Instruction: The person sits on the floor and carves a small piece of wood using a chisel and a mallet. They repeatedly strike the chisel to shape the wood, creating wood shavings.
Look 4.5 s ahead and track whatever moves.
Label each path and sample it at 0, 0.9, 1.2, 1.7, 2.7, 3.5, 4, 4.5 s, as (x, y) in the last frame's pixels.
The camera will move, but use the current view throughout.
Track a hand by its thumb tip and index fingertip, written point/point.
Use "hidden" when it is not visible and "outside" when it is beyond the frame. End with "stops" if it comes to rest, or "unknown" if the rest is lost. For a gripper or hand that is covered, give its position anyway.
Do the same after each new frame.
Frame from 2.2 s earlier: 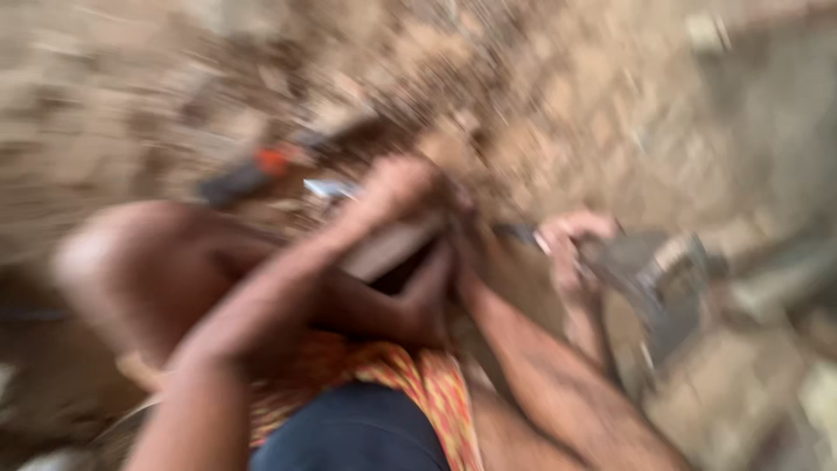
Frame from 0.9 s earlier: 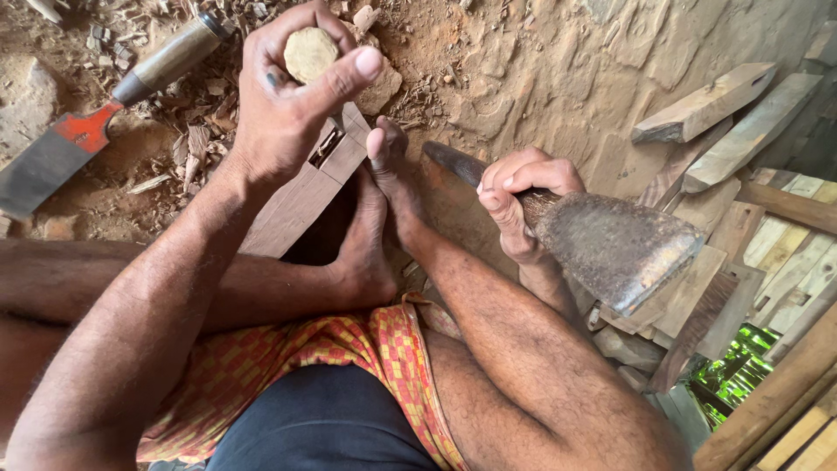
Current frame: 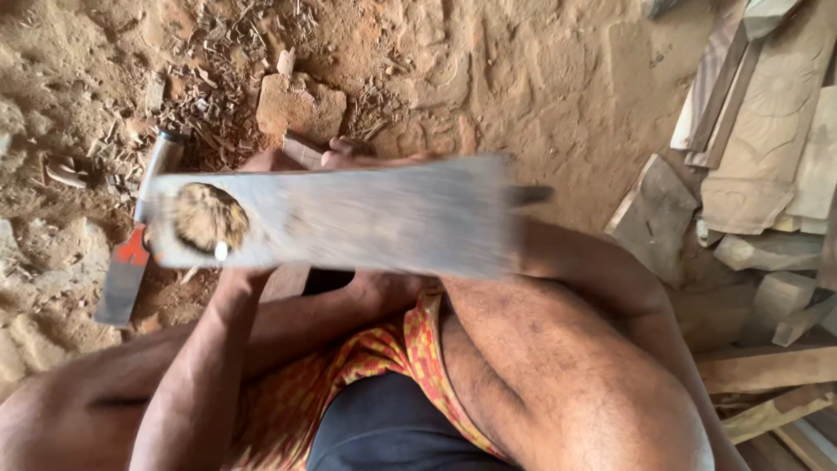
narrow chisel with wooden handle: hidden hidden (290, 97) (299, 76) (292, 78) (316, 70) (325, 74) (317, 85)
iron adze used as a mallet: (333, 216) (345, 100) (459, 26) (388, 47) outside (493, 65) (489, 20) (504, 31)
left hand: (315, 181)/(295, 158) (302, 134)/(284, 108) (316, 110)/(314, 108) (312, 115)/(301, 112) (328, 80)/(331, 79) (336, 81)/(332, 89) (339, 99)/(345, 78) (356, 92)/(345, 104)
right hand: (300, 190)/(305, 157) (320, 170)/(334, 105) (378, 106)/(402, 87) (367, 89)/(380, 49) (394, 55)/(409, 22) outside/(435, 4) (414, 22)/(429, 21) (425, 23)/(438, 23)

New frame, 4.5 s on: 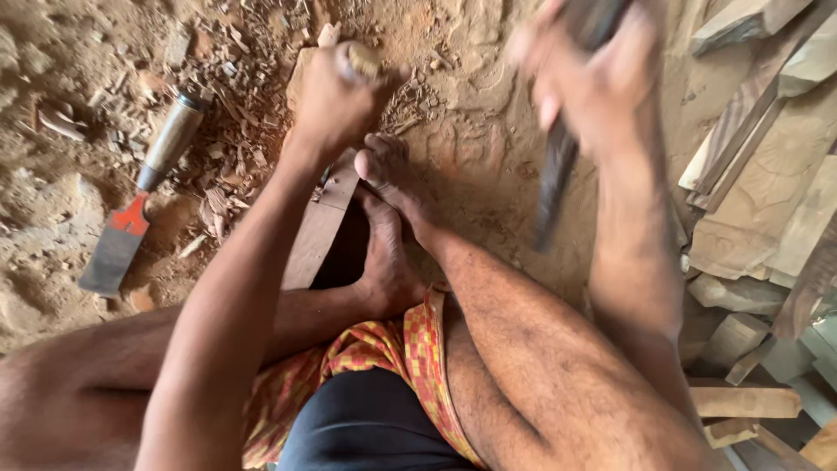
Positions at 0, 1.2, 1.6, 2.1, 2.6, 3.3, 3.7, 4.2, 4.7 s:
narrow chisel with wooden handle: (358, 63) (193, 243) (304, 129) (329, 134) (402, 73) (374, 92) (378, 61) (387, 50) (347, 134)
iron adze used as a mallet: (586, 65) (582, 294) (632, 255) (616, 267) (583, 88) (461, 80) (626, 51) (625, 99) (522, 83)
left hand: (400, 80)/(383, 88) (300, 113)/(273, 78) (345, 133)/(323, 121) (386, 145)/(367, 152) (422, 95)/(409, 73) (390, 86)/(383, 72) (385, 76)/(390, 86) (418, 88)/(400, 112) (405, 119)/(390, 141)
right hand: (505, 36)/(518, 38) (342, 146)/(353, 138) (429, 176)/(464, 154) (503, 215)/(547, 201) (505, 99)/(511, 107) (447, 152)/(457, 120) (546, 44)/(543, 61) (517, 120)/(534, 110) (486, 142)/(502, 139)

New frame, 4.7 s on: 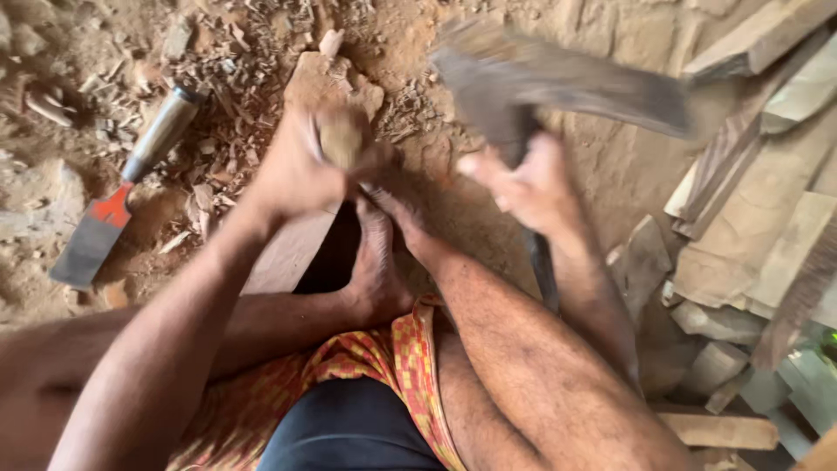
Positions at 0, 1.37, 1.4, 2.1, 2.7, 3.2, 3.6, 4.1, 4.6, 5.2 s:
narrow chisel with wooden handle: (340, 139) (137, 240) (134, 246) (186, 210) (316, 146) (312, 173) (396, 225) (404, 153) (406, 160) (298, 262)
iron adze used as a mallet: (517, 98) (667, 189) (670, 190) (650, 232) (657, 234) (665, 238) (640, 242) (589, 128) (512, 128) (637, 229)
wood piece with a mortise slot: (294, 242) (305, 222) (306, 216) (290, 223) (242, 226) stops
left hand: (399, 127)/(383, 148) (298, 144)/(302, 122) (285, 138)/(289, 115) (324, 162)/(298, 116) (350, 159)/(329, 145) (372, 180)/(347, 181) (412, 237)/(397, 221) (406, 171)/(403, 154) (403, 174)/(409, 138) (331, 278)/(311, 282)
right hand: (479, 154)/(495, 152) (536, 153)/(572, 146) (541, 153)/(578, 148) (533, 181)/(564, 178) (553, 190)/(585, 187) (553, 198)/(583, 195) (525, 188)/(524, 195) (496, 110)/(500, 108) (469, 109)/(477, 101) (350, 119)/(370, 109)

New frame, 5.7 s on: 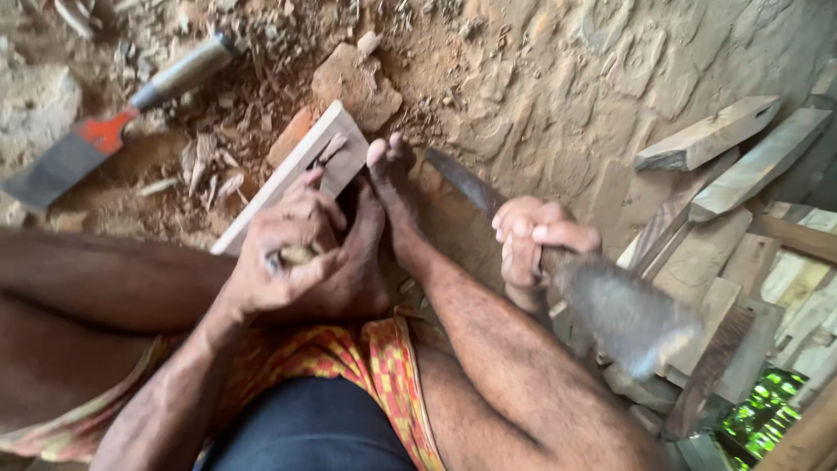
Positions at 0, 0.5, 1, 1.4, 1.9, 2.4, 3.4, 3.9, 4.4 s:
narrow chisel with wooden handle: (296, 255) (311, 129) (313, 110) (316, 117) (325, 149) (288, 187) (284, 207) (281, 219) (278, 152)
iron adze used as a mallet: (608, 298) (616, 335) (660, 340) (657, 341) (625, 306) (388, 155) (374, 178) (510, 260) (553, 294)
left hand: (339, 259)/(320, 262) (379, 158)/(342, 145) (370, 123)/(341, 128) (369, 122)/(344, 131) (362, 141)/(346, 143) (332, 190)/(333, 156) (302, 186)/(302, 177) (304, 222)/(289, 230) (356, 189)/(317, 165)
right hand: (377, 152)/(388, 142) (369, 155)/(379, 149) (362, 169)/(372, 163) (361, 175)/(371, 168) (357, 160)/(368, 146) (417, 212)/(425, 169) (384, 211)/(396, 180) (397, 214)/(412, 190) (470, 227)/(496, 211)

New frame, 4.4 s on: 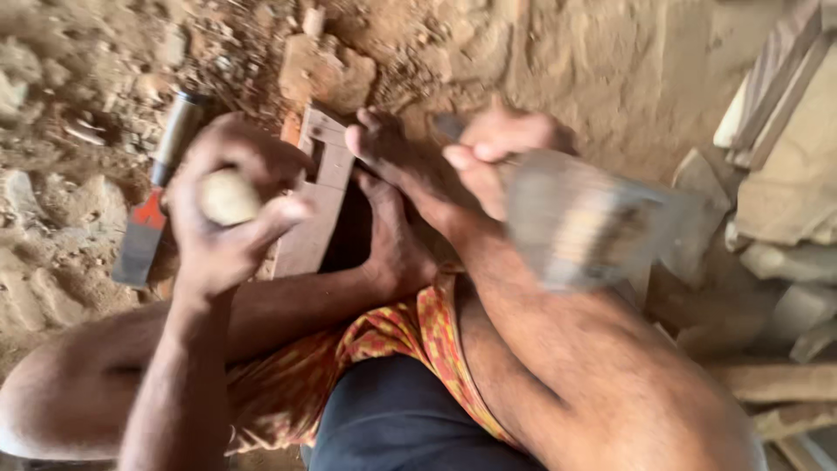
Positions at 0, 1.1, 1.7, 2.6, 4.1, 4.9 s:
narrow chisel with wooden handle: (228, 198) hidden (310, 148) (372, 87) (211, 205) (221, 191)
iron adze used as a mallet: (582, 220) (423, 138) (401, 85) (610, 217) (572, 144) (569, 122)
wood piece with a mortise slot: (316, 196) (316, 196) (316, 196) (316, 196) (300, 201) (302, 202)
left hand: (312, 201)/(277, 189) (352, 143)/(353, 138) (364, 123)/(359, 127) (402, 16)/(377, 27) (307, 133)/(305, 133) (296, 127)/(298, 122)
right hand: (467, 178)/(487, 151) (417, 172)/(425, 156) (412, 165)/(414, 141) (425, 130)/(462, 111) (333, 107)/(349, 95) (352, 104)/(333, 115)

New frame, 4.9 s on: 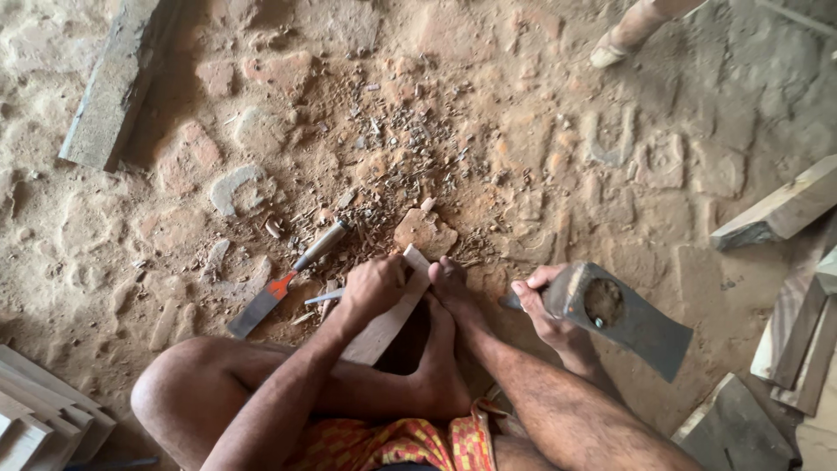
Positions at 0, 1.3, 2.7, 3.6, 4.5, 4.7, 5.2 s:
narrow chisel with wooden handle: (332, 296) (335, 298) (360, 276) (356, 282) stops
iron adze used as a mallet: (604, 311) (598, 307) hidden (627, 277) (623, 274) (620, 271) (646, 280)
left hand: (399, 267)/(400, 265) (418, 254)/(403, 267) (443, 246)/(426, 227) (430, 255)/(418, 254) (419, 251)/(412, 247) (419, 250)/(413, 247) (421, 255)/(417, 254)
right hand: (442, 260)/(423, 268) (516, 280)/(534, 280) (469, 194)/(478, 182) (546, 264)/(561, 256) (544, 260)/(558, 254) (543, 256)/(557, 250) (556, 265)/(571, 261)

